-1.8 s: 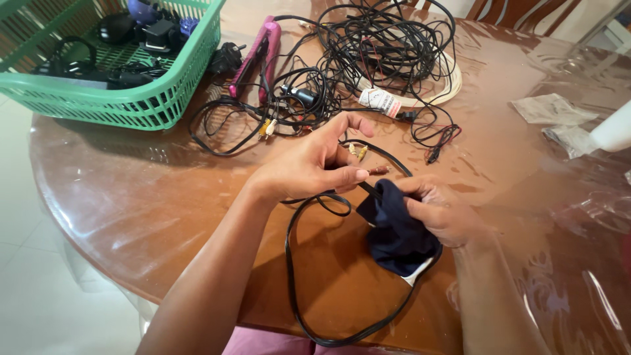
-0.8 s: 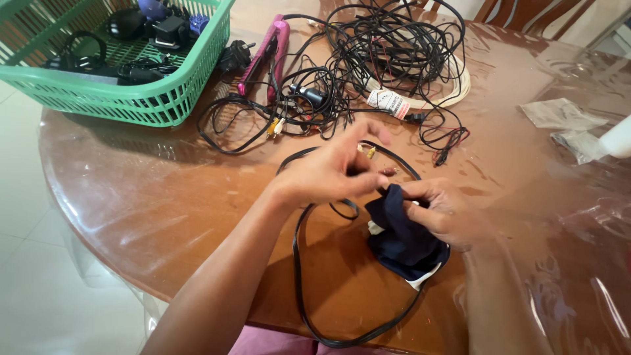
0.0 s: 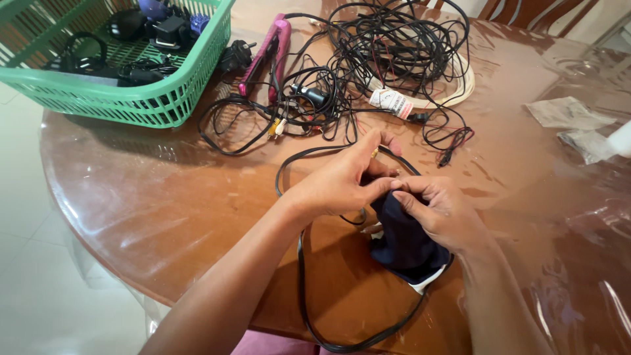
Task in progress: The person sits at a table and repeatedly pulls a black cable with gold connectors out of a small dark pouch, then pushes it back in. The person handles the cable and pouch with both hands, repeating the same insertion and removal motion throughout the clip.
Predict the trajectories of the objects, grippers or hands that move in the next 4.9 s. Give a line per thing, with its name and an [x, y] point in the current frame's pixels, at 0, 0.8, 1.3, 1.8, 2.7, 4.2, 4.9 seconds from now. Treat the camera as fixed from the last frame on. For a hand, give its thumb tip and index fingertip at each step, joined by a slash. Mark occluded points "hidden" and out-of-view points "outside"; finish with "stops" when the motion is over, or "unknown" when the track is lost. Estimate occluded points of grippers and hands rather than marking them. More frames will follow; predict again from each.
dark navy cloth pouch with white trim: [406, 241] [408, 237] [409, 237] [406, 237] [408, 241] [410, 237] [418, 230]
black cable with gold connectors: [301, 237] [305, 236] [306, 215] [297, 238] [307, 238] [306, 237] [301, 222]
left hand: [394, 185]/[396, 154] [395, 178]/[392, 158] [381, 157]/[374, 131] [389, 175]/[385, 145] [394, 177]/[393, 146] [396, 175]/[395, 143] [382, 172]/[375, 180]
right hand: [397, 196]/[385, 193] [395, 186]/[388, 193] [397, 191]/[399, 203] [389, 192]/[390, 202] [394, 191]/[389, 200] [401, 190]/[391, 191] [431, 184]/[421, 185]

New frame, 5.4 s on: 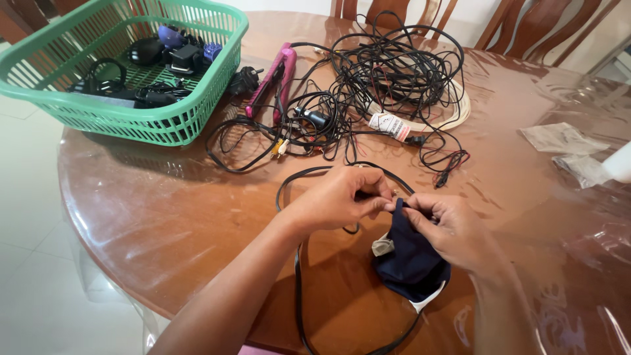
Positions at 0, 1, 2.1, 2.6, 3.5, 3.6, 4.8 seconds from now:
dark navy cloth pouch with white trim: [410, 256] [412, 256] [412, 259] [411, 255] [412, 253] [408, 255] [419, 241]
black cable with gold connectors: [298, 251] [289, 251] [295, 263] [282, 261] [274, 267] [273, 268] [378, 199]
left hand: [388, 206]/[382, 204] [378, 213]/[376, 204] [386, 226]/[385, 209] [370, 208]/[379, 191] [362, 193]/[360, 189] [364, 196]/[360, 189] [363, 200]/[358, 212]
right hand: [406, 217]/[401, 221] [414, 223]/[409, 230] [401, 222]/[407, 233] [401, 216]/[401, 219] [408, 211]/[407, 205] [396, 210]/[398, 205] [443, 198]/[432, 193]

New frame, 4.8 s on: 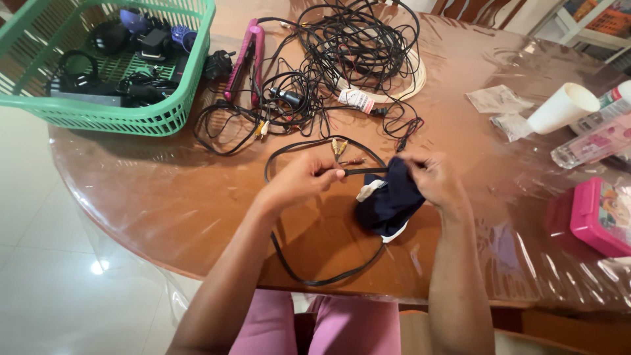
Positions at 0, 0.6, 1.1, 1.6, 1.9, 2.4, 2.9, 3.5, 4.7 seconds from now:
dark navy cloth pouch with white trim: [389, 199] [385, 206] [371, 218] [368, 217] [371, 218] [366, 221] [368, 216] stops
black cable with gold connectors: [357, 172] [315, 175] [351, 198] [300, 220] [296, 223] [294, 220] stops
left hand: [346, 174]/[342, 183] [306, 184]/[312, 191] [346, 206]/[345, 211] [356, 216]/[353, 217] [355, 224]/[348, 228] [355, 227]/[352, 228] [353, 221]/[344, 227] [355, 223]/[348, 229] [358, 226]/[351, 228]
right hand: [407, 164]/[398, 160] [414, 194]/[421, 173] [377, 202]/[372, 199] [368, 202]/[365, 201] [380, 195]/[374, 193] [368, 202]/[363, 201] [379, 197]/[372, 186] [388, 190]/[384, 177] [381, 194]/[376, 186]

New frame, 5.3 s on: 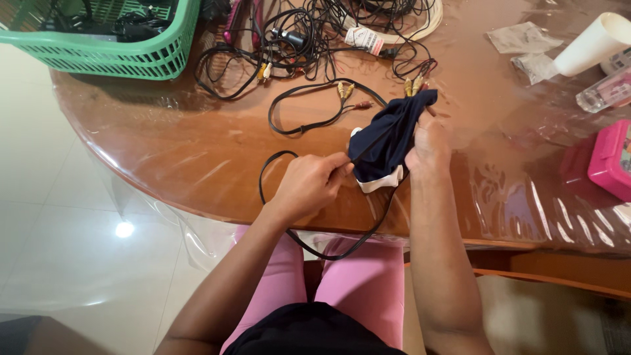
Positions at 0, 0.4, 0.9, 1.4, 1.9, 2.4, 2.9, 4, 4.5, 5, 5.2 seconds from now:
dark navy cloth pouch with white trim: [385, 141] [362, 148] [378, 144] [374, 144] [377, 145] [363, 154] [373, 149] [363, 156] [375, 154] [362, 165] [371, 165]
black cable with gold connectors: [286, 152] [287, 151] [290, 150] [283, 156] [292, 150] [298, 156] [297, 158] [296, 165] [351, 129] [337, 116] [344, 139]
left hand: [350, 167]/[344, 171] [352, 143]/[349, 145] [358, 159]/[348, 165] [350, 153]/[341, 161] [363, 153]/[353, 160] [357, 134]/[353, 140] [359, 144]/[354, 155] [356, 147]/[348, 154] [332, 143]/[337, 146] [343, 144]/[338, 141] [338, 141]/[336, 139]
right hand: [418, 102]/[408, 99] [370, 137]/[364, 130] [397, 120]/[394, 112] [392, 130]/[384, 120] [398, 118]/[391, 109] [367, 136]/[361, 131] [385, 125]/[375, 124] [366, 137]/[357, 137] [405, 132]/[401, 131] [363, 140]/[360, 138] [382, 140]/[373, 135]

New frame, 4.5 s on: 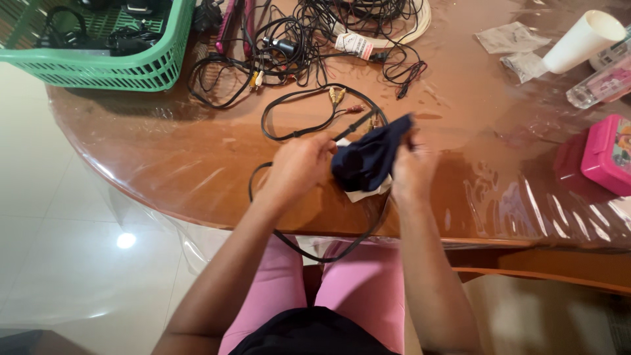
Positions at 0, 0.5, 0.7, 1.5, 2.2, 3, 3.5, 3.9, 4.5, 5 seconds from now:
dark navy cloth pouch with white trim: [369, 158] [355, 169] [364, 169] [354, 176] stops
black cable with gold connectors: [343, 134] [328, 122] [336, 144] [336, 152] [331, 150] stops
left hand: [325, 149]/[330, 151] [336, 149]/[331, 146] [330, 146]/[328, 144] [323, 149]/[322, 150] [329, 144]/[328, 143] [327, 142]/[328, 141] [324, 141]/[327, 140] [314, 137]/[316, 138] [327, 143]/[330, 138] [319, 138]/[322, 141]
right hand: [398, 135]/[394, 134] [355, 144]/[353, 143] [373, 144]/[364, 139] [361, 158]/[357, 153] [354, 150]/[349, 144] [350, 149]/[345, 143] [350, 155]/[347, 146] [358, 153]/[355, 149] [347, 150]/[341, 144] [356, 155]/[354, 149]

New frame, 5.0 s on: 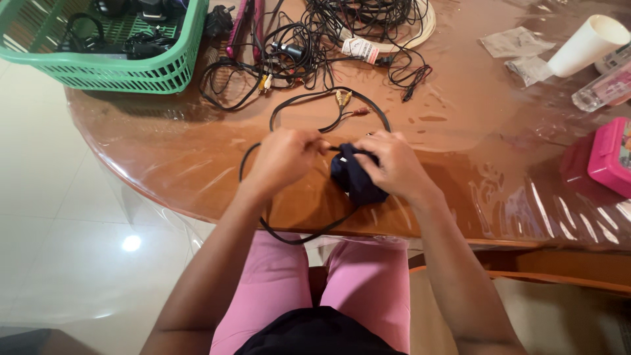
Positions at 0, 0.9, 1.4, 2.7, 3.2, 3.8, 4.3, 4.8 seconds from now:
dark navy cloth pouch with white trim: [356, 177] [352, 179] [357, 176] [368, 171] [361, 170] [371, 163] [369, 166] [367, 169]
black cable with gold connectors: [333, 149] [336, 146] [332, 149] [332, 145] [330, 141] [337, 149] [333, 140] [337, 132]
left hand: [321, 141]/[324, 143] [335, 150]/[327, 151] [317, 141]/[314, 147] [312, 145]/[309, 154] [308, 135]/[299, 155] [321, 148]/[321, 161] [329, 159]/[325, 137] [323, 137]/[326, 130]
right hand: [358, 158]/[356, 151] [350, 152]/[347, 148] [364, 157]/[361, 152] [380, 138]/[378, 134] [378, 139]/[371, 134] [401, 128]/[390, 124] [389, 132]/[380, 125] [381, 137]/[372, 128]

